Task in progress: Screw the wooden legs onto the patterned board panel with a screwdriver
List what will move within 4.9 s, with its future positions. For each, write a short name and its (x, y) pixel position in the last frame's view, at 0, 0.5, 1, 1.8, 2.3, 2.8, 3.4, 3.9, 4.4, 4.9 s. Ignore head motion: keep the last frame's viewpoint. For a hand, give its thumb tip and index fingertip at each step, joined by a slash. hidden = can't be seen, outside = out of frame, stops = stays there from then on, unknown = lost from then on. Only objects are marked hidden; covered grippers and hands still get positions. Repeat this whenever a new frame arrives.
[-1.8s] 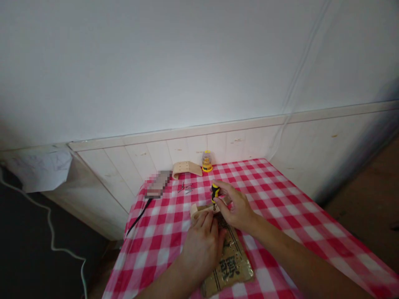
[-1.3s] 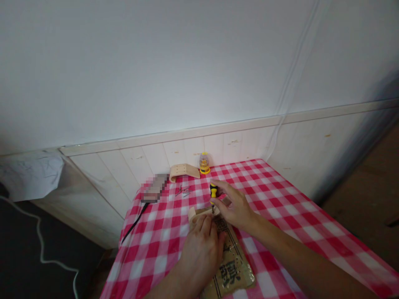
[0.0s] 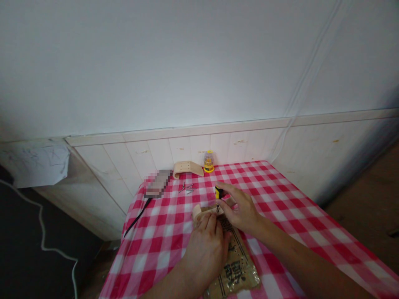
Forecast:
yellow and black screwdriver: (218, 194) (218, 196) (218, 196) (219, 196) (218, 195) (219, 195) (217, 198) (218, 196) (217, 196) (240, 174)
right hand: (220, 198)/(215, 184) (220, 199)/(215, 185) (221, 198)/(216, 184) (220, 199)/(215, 185) (220, 199)/(213, 183) (219, 198)/(213, 182) (221, 201)/(213, 185) (219, 199)/(213, 184) (218, 199)/(213, 184) (237, 175)/(245, 163)

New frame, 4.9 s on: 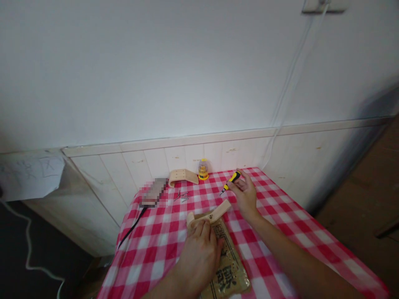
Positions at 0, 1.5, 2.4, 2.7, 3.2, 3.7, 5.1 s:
small metal screw: hidden hidden hidden hidden (188, 188) (182, 200) (203, 210)
left hand: (219, 237)/(216, 230) (182, 193)/(186, 194) (182, 197)/(186, 197) (183, 198)/(185, 200) (187, 187)/(189, 191) (184, 197)/(184, 203) (204, 205)/(202, 207)
right hand: (227, 182)/(235, 170) (227, 185)/(232, 177) stops

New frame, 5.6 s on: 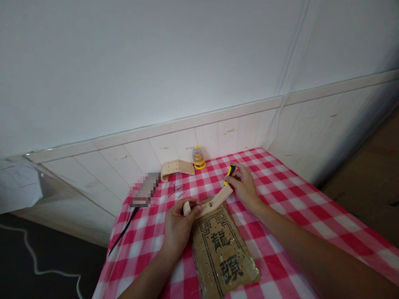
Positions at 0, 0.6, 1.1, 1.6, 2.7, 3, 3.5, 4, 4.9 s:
yellow and black screwdriver: (229, 174) (229, 174) (229, 174) (228, 175) (227, 212) (222, 206) (221, 203) (222, 201) (220, 206)
patterned board panel: (221, 245) (221, 245) (221, 245) (222, 246) (188, 249) (188, 247) (188, 248) (188, 243) (190, 242)
curved wooden leg: (209, 207) (209, 206) (210, 206) (210, 208) (211, 233) (212, 237) (213, 236) (213, 239) (212, 240)
small metal screw: (211, 204) (211, 204) (211, 204) (211, 204) (211, 237) stops
small metal screw: (200, 208) (201, 208) (201, 209) (200, 211) (206, 219) stops
left hand: (201, 205)/(196, 202) (202, 205)/(199, 206) (202, 208)/(200, 207) (206, 218)/(196, 199) (196, 212)/(202, 208) (202, 210)/(205, 207) (204, 208)/(207, 210) (202, 210)/(210, 208) (202, 210)/(211, 208)
right hand: (226, 176)/(229, 163) (225, 176)/(229, 164) (226, 176)/(228, 164) (226, 179)/(224, 165) (223, 212)/(211, 204) (212, 218)/(210, 210) (208, 218)/(210, 215) (213, 214)/(211, 214) (206, 218)/(205, 218)

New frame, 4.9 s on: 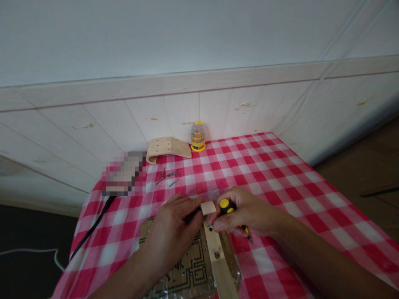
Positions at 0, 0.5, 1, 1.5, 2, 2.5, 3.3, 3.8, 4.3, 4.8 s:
yellow and black screwdriver: (232, 211) (232, 212) (232, 211) (232, 214) (232, 214) (232, 213) (231, 215) (233, 219) (234, 222) (236, 224)
left hand: (203, 210)/(214, 207) (205, 209)/(215, 211) (204, 210)/(210, 217) (202, 210)/(207, 219) (205, 209)/(210, 216) (204, 209)/(211, 215) (204, 209)/(208, 219) (204, 208)/(208, 218) (204, 209)/(208, 220) (205, 209)/(210, 217)

